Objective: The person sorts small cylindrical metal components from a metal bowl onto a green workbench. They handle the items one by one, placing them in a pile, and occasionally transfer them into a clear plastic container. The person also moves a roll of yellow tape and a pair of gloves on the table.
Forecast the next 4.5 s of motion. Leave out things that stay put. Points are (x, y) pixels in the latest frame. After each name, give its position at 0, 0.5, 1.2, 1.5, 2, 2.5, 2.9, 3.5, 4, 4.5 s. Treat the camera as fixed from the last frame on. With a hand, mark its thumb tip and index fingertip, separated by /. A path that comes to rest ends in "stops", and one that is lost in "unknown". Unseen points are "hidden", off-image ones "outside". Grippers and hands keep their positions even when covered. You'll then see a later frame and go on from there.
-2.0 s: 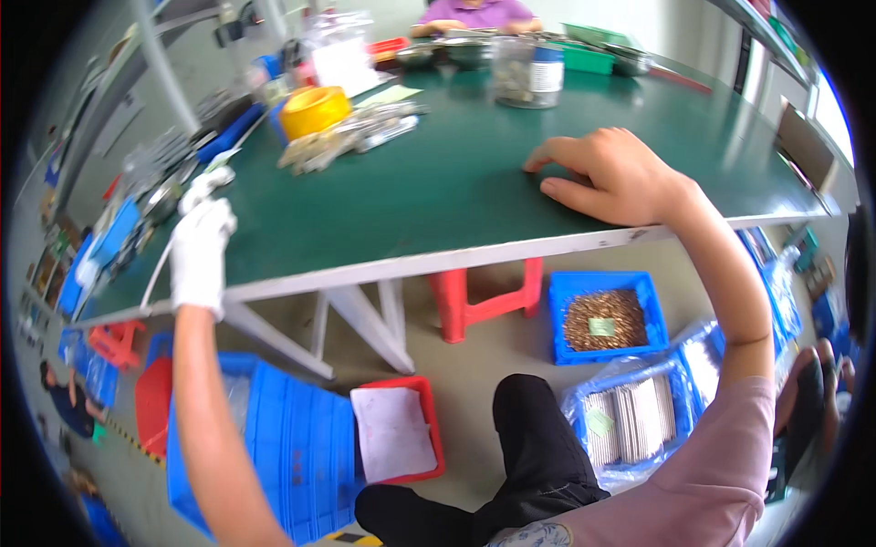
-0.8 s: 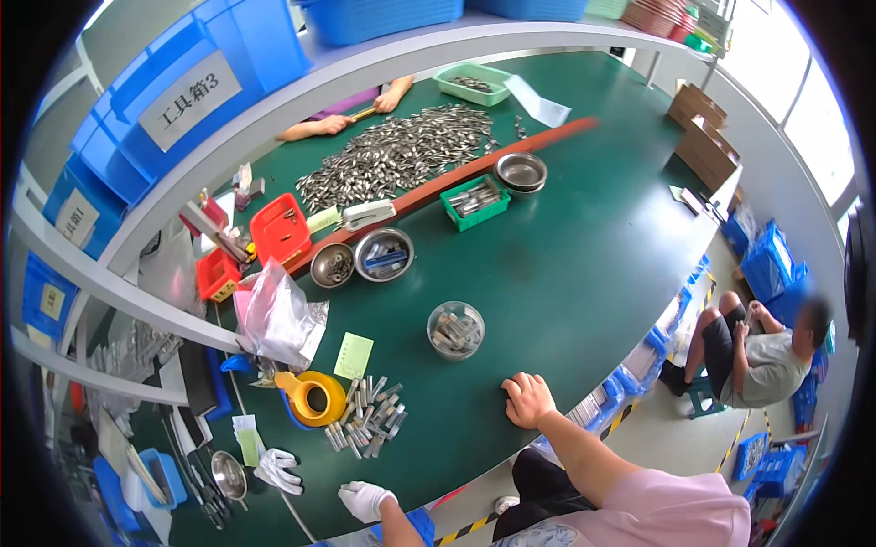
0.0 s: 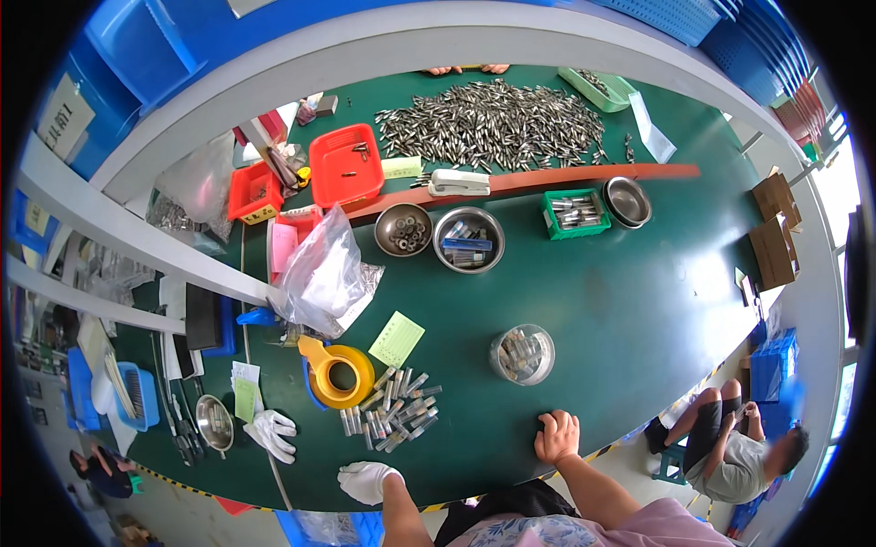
bunch of thin metal pins: hidden hidden hidden hidden (436, 456) (441, 470) (453, 460) (455, 473) (438, 486) (428, 484)
left hand: (340, 468)/(348, 473) (330, 463)/(337, 467) (332, 443)/(334, 449) (334, 440)/(336, 443) (407, 442)/(450, 435) (414, 447)/(456, 457) (437, 464)/(445, 464) (456, 478)/(449, 468) (456, 480)/(442, 458) (399, 475)/(417, 450)
right hand: (538, 436)/(541, 418) (537, 434)/(538, 417) (541, 428)/(543, 415) (542, 426)/(545, 414) (463, 440)/(457, 436) (452, 461)/(452, 458) (462, 448)/(462, 448) (470, 459)/(472, 456) (451, 477)/(450, 473) (435, 477)/(428, 467)

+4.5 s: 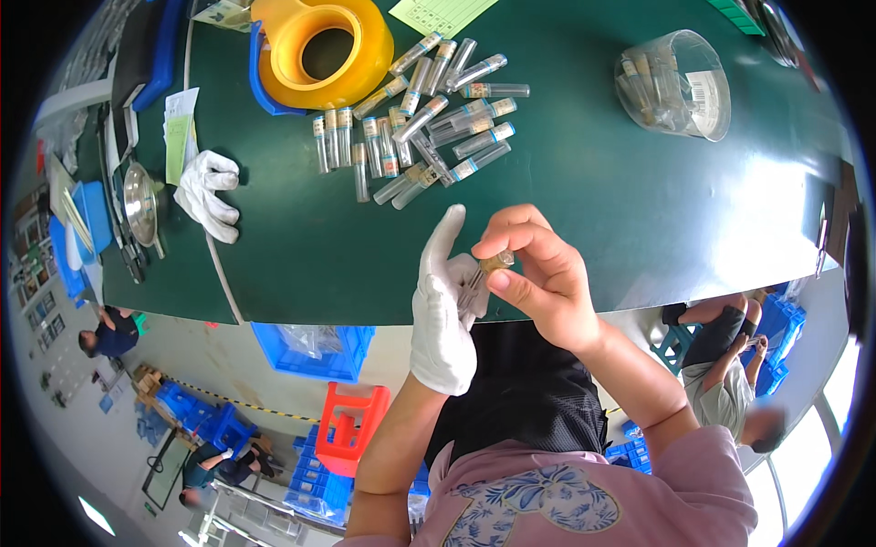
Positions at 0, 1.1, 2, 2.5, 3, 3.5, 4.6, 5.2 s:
clear plastic jar: (672, 86) (672, 86) (672, 86) (672, 86) (672, 86) (652, 86) (714, 100) (708, 94)
left hand: (418, 263)/(454, 213) (291, 258)/(331, 255) (151, 294)/(153, 265) (263, 291)/(248, 288) (289, 259)/(257, 251) (497, 261)/(496, 225) (547, 228)/(520, 174) (253, 221)/(230, 225)
right hand: (489, 275)/(482, 251) (540, 176)/(532, 132) (565, 161)/(553, 138) (541, 170)/(530, 146) (539, 182)/(541, 149) (635, 121)/(710, 75) (674, 126)/(744, 114) (623, 137)/(633, 134)

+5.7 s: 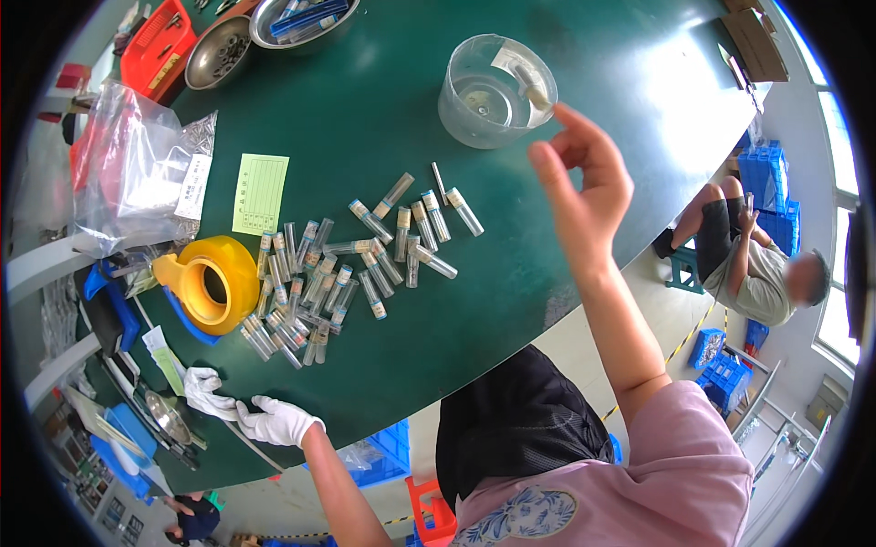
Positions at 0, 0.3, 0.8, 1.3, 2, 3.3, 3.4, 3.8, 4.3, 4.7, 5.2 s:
small clear tube with pale cap: (532, 90) (504, 89) (504, 89) (504, 89) (504, 89) (504, 89) (504, 89) (504, 89) (504, 89) (504, 89) hidden
small clear tube with pale cap: (465, 212) (470, 201) (467, 165) (464, 124) (464, 124) (464, 124) (464, 124) (464, 124) (464, 124) (464, 124) hidden
small clear tube with blue cap: (435, 216) (435, 216) (435, 216) (435, 216) (446, 209) (452, 199) (457, 197) (458, 202) (457, 193) (479, 184) hidden
small clear tube with beige label: (424, 226) (424, 226) (424, 226) (424, 226) (424, 226) (440, 210) (448, 214) (459, 232) (464, 212) hidden hidden
small clear tube with beige label: (435, 261) (435, 261) (435, 261) (435, 261) (435, 261) (435, 261) (435, 261) (430, 249) (445, 230) hidden hidden
right hand: (528, 152)/(544, 127) (478, 223)/(482, 194) (468, 200)/(469, 187) (475, 179)/(475, 177) (457, 219)/(463, 198) (454, 217)/(465, 191) (462, 218)/(471, 193) (459, 244)/(466, 193) (465, 232)/(470, 189) (493, 201)/(495, 173) (504, 115)/(510, 74)

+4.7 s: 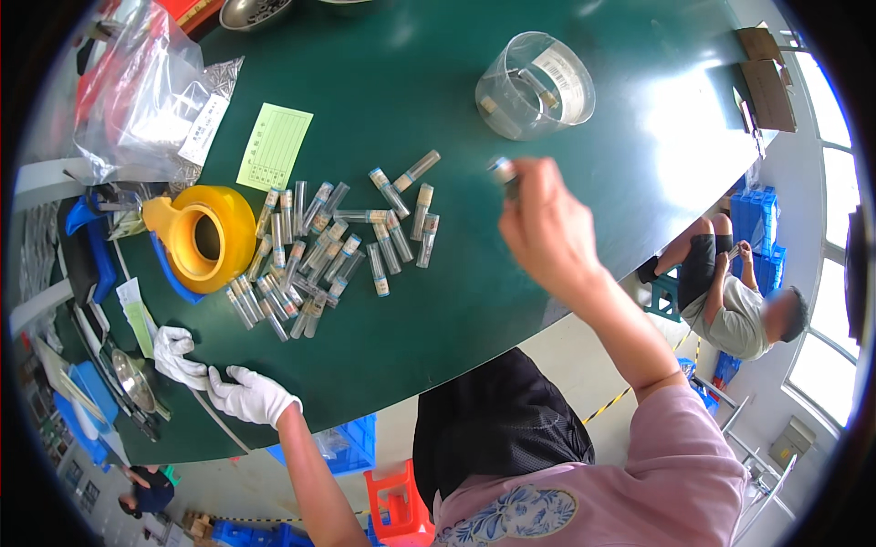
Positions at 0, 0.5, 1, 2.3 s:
left hand: (225, 367)/(209, 368) (225, 368)/(207, 369) (229, 371)/(211, 369) (605, 389)/(604, 382)
right hand: (514, 193)/(522, 166) (546, 111)/(559, 74) (441, 258)/(440, 181) (313, 436)/(293, 434)

